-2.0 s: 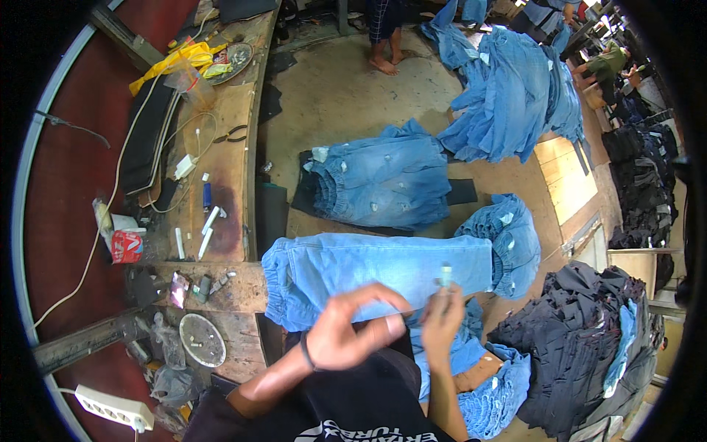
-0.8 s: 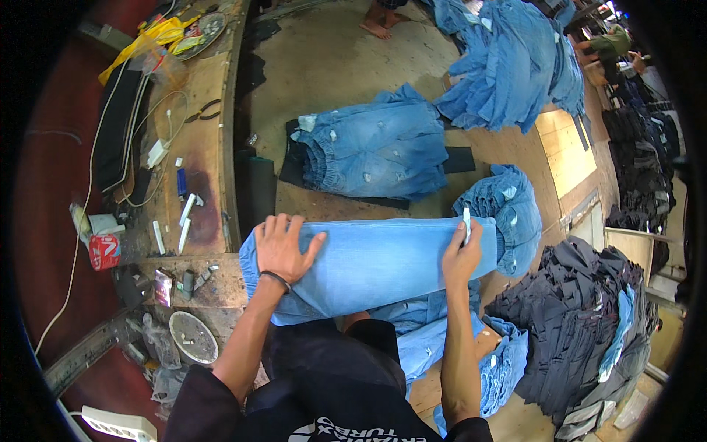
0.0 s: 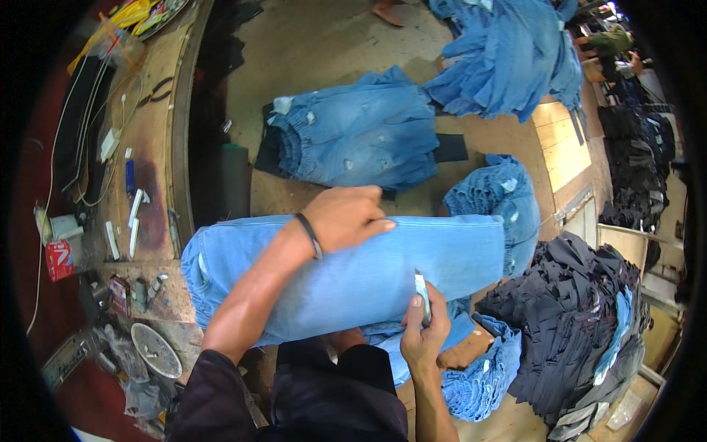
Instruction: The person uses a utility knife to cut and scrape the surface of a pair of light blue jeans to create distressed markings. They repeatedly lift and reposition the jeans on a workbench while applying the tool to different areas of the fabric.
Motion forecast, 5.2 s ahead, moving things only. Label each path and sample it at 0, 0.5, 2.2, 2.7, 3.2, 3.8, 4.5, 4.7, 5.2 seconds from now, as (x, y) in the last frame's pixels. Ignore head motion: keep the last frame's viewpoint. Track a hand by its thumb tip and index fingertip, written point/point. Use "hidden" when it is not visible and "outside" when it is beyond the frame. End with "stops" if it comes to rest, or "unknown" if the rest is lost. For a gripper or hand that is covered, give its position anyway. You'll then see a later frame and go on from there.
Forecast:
light blue jeans: (345, 276) (334, 272) stops
white utility knife: (423, 296) (400, 296) (384, 284) (386, 283) (386, 301) (389, 280) (394, 297) (392, 281) (388, 308)
left hand: (391, 229)/(374, 224) (390, 230)/(358, 229) (392, 221)/(361, 220) stops
right hand: (415, 298)/(417, 285) (393, 298)/(402, 277) (379, 286)/(385, 264) (381, 282)/(386, 259) (381, 300)/(386, 278) (383, 281)/(390, 261) (386, 299)/(395, 281) (384, 282)/(395, 264) (384, 307)/(388, 286)

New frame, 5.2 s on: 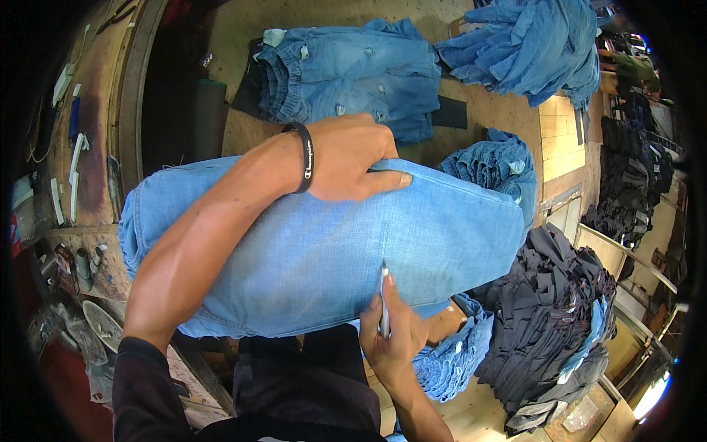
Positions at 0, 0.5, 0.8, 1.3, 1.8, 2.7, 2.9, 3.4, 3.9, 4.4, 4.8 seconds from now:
white utility knife: (384, 299) (393, 266) (392, 266) (397, 272) (390, 309) (401, 272) (399, 267) (403, 266) (405, 288) (396, 304) (482, 293)
left hand: (403, 181)/(357, 177) (404, 181)/(359, 176) (406, 180)/(360, 176) (407, 179)/(359, 173) (406, 180)/(357, 175) (403, 177)/(356, 172) (403, 177)/(356, 173) (402, 177)/(355, 173) (404, 178)/(357, 172) (405, 177)/(354, 169) (401, 174)/(371, 156)
right hand: (378, 296)/(390, 274) (385, 263)/(401, 238) (385, 266)/(401, 241) (387, 273)/(404, 249) (385, 299)/(400, 279) (391, 271)/(408, 248) (390, 268)/(404, 244) (393, 262)/(411, 238) (393, 284)/(411, 263) (389, 295)/(403, 274) (466, 302)/(476, 287)

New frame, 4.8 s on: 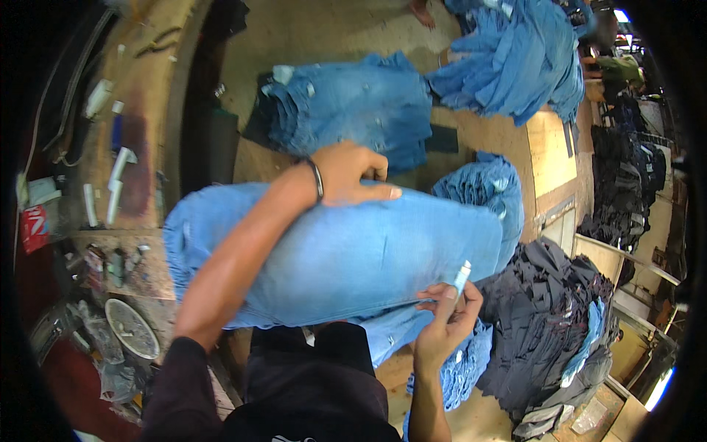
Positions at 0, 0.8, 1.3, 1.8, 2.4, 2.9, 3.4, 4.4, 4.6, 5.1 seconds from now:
light blue jeans: (331, 254) (321, 246) (350, 244) (359, 252) (359, 248) (359, 248) (364, 247) (367, 248) (369, 249) (363, 248)
white utility knife: (461, 281) (129, 212) (135, 208) stops
small metal scraping tool: (135, 259) (135, 259) (153, 218) (457, 260) (426, 260) (436, 281) (408, 287) (414, 304) (413, 303) (413, 298)
left hand: (392, 193)/(370, 181) (226, 273)/(197, 256) (279, 265)/(282, 246) (313, 267)/(288, 226) (325, 271)/(308, 266) (324, 258)/(338, 260) (367, 273)/(365, 277) (356, 288)/(355, 293) (361, 285)/(358, 282) (368, 286)/(362, 286)
right hand: (450, 290)/(458, 280) (147, 237)/(137, 220) (187, 233)/(183, 200) (445, 259)/(450, 254) (414, 261)/(418, 255) (423, 265)/(427, 266) (389, 266)/(394, 293) (389, 294)/(385, 296) (387, 292)/(383, 295) (384, 291)/(379, 298)

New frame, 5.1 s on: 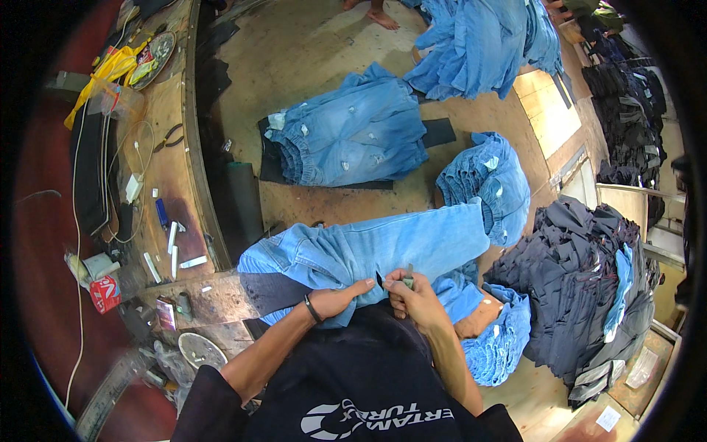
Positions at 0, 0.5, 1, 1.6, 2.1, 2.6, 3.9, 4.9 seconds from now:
left hand: (373, 281)/(374, 282) (373, 280)/(375, 282) (370, 284)/(371, 285) (368, 284)/(366, 283) (369, 282)/(369, 285) (367, 284)/(364, 283) (364, 284)/(367, 282) (335, 282)/(356, 275)
right hand: (384, 282)/(383, 288) (384, 287)/(385, 291) (379, 289)/(382, 291) (378, 289)/(382, 291) (381, 289)/(386, 294) (378, 293)/(387, 297) (387, 286)/(392, 291) (392, 286)/(398, 280)

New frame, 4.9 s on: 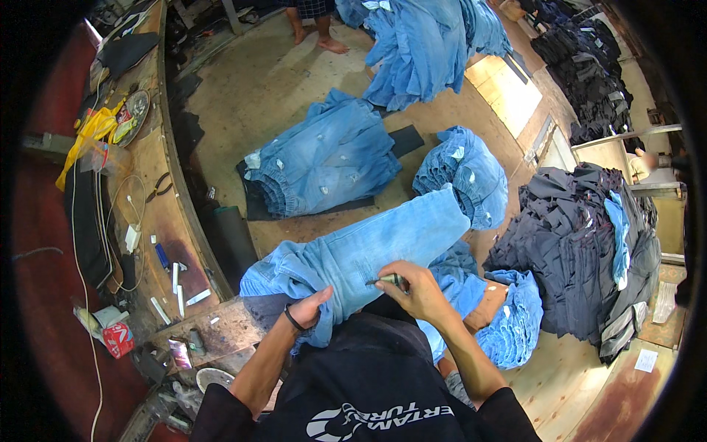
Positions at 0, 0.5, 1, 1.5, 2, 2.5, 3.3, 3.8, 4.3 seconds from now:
small metal scraping tool: (388, 281) (387, 266) (390, 252) (382, 257) (387, 258) (398, 277) (393, 282) (391, 281) (399, 264)
left hand: (330, 288)/(351, 282) (331, 288)/(349, 280) (330, 289)/(348, 278) (331, 289)/(347, 281) (333, 289)/(349, 282) (321, 279)/(347, 279) stops
right hand: (383, 279)/(387, 273) (379, 271)/(383, 264) (375, 264)/(380, 257) (374, 259)/(378, 252) (378, 259)/(382, 252) (390, 281)/(395, 274) (389, 281)/(394, 275) (387, 283)/(391, 276) (387, 274)/(390, 268)

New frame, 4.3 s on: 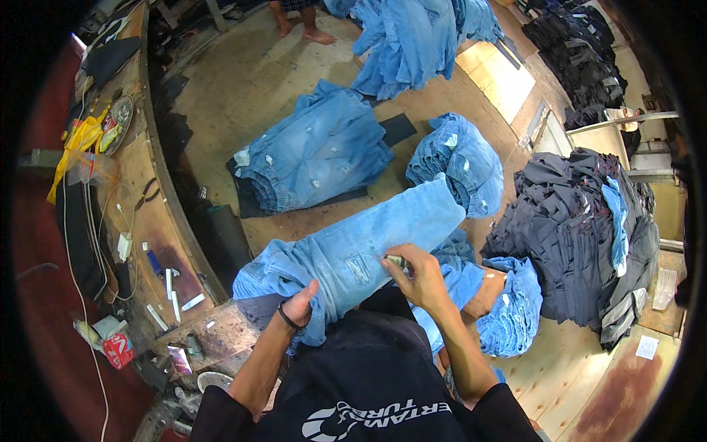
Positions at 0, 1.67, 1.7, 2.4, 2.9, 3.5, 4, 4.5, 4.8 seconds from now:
small metal scraping tool: (393, 260) (387, 249) (386, 256) (355, 300) (370, 316) (376, 316) (400, 280) (395, 281) (411, 274)
right hand: (381, 271)/(384, 264) (380, 256)/(386, 244) (378, 261)/(383, 248) (355, 295)/(357, 279) (370, 311)/(372, 293) (374, 308)/(375, 293) (392, 284)/(392, 275) (392, 285)/(393, 275) (402, 276)/(404, 269)

